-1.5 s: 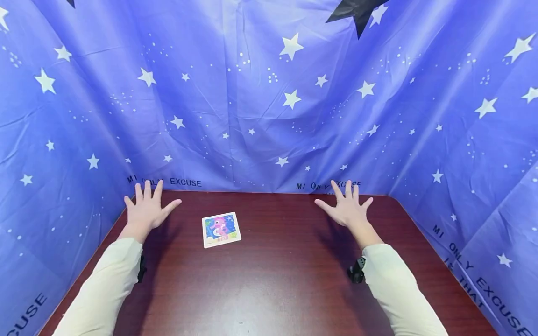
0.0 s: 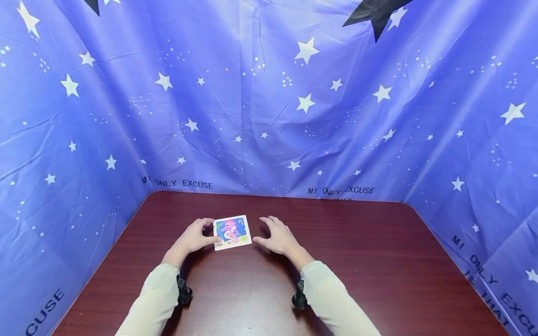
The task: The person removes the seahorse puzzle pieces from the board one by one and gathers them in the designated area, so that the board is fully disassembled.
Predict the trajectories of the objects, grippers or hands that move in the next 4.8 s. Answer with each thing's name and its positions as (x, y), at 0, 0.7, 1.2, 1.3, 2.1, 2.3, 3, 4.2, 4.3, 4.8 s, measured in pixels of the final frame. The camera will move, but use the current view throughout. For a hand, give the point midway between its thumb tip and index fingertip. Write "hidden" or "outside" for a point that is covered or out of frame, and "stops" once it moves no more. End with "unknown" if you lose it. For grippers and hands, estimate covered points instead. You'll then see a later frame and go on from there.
seahorse puzzle board: (232, 232) (232, 232) (238, 232) (241, 232) (266, 236) (273, 238) (282, 240) stops
blue puzzle piece: (240, 222) (240, 222) (247, 223) (250, 223) (275, 227) (282, 229) (290, 231) stops
pink seahorse head puzzle piece: (230, 225) (230, 225) (237, 225) (241, 225) (266, 228) (272, 230) (281, 233) stops
left hand: (219, 232) (222, 238) (230, 239) (233, 239) (258, 243) (266, 245) (278, 246) (281, 250) stops
right hand: (260, 229) (242, 236) (248, 237) (251, 238) unknown

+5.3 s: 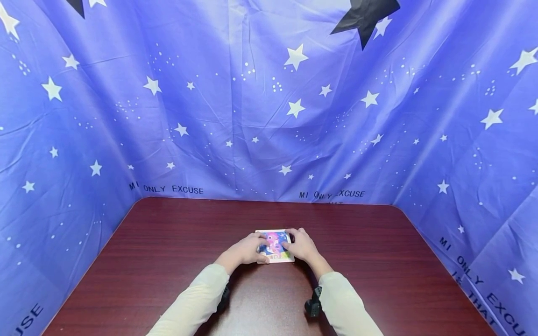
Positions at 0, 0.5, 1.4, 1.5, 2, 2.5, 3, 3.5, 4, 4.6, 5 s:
blue puzzle piece: (282, 236) (282, 236) (282, 236) (282, 236) (283, 236) (283, 235) (283, 235) (283, 235) (286, 235) (298, 235) (307, 234)
right hand: (287, 239) (288, 238) (288, 237) (288, 237) (289, 237) (289, 235) (289, 235) (290, 236) (293, 235) (305, 235) (315, 234)

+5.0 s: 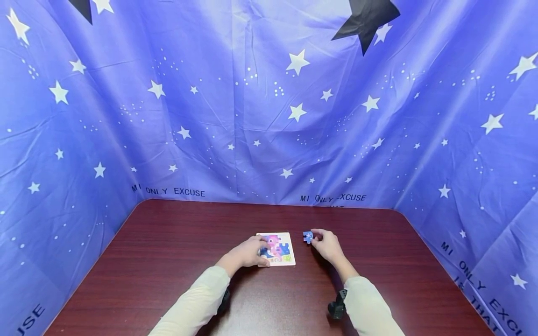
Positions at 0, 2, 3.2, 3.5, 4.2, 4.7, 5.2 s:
blue puzzle piece: (308, 237) (329, 237) (334, 238) stops
right hand: (316, 238) (338, 238) (344, 239) stops

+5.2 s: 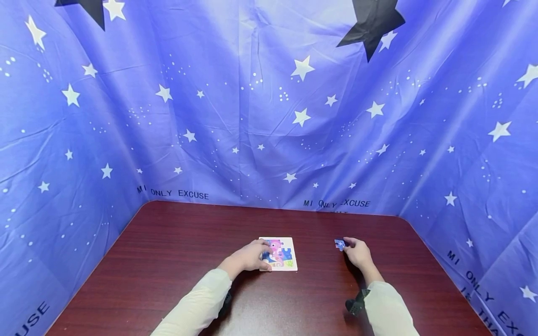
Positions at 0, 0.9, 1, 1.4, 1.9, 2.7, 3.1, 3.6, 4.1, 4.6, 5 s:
right hand: (351, 245) (346, 245) (346, 245) (339, 242) (329, 242) (307, 245) (299, 243) (293, 243) (289, 244) stops

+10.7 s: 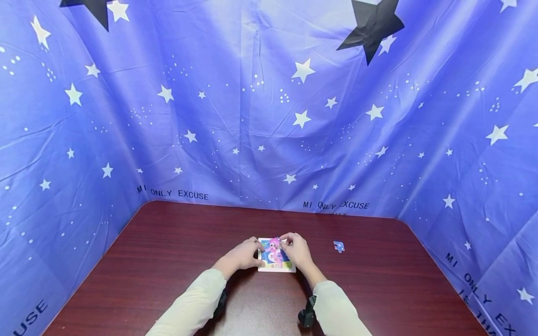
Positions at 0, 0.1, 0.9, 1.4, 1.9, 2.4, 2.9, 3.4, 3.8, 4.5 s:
pink seahorse head puzzle piece: (275, 244) (275, 243) (276, 244) (276, 243) (275, 243) (274, 242) (275, 242) (278, 241) (283, 240) (294, 238)
right hand: (284, 243) (284, 243) (285, 245) (285, 244) (283, 243) (283, 243) (284, 243) (289, 241) (292, 240) (304, 240)

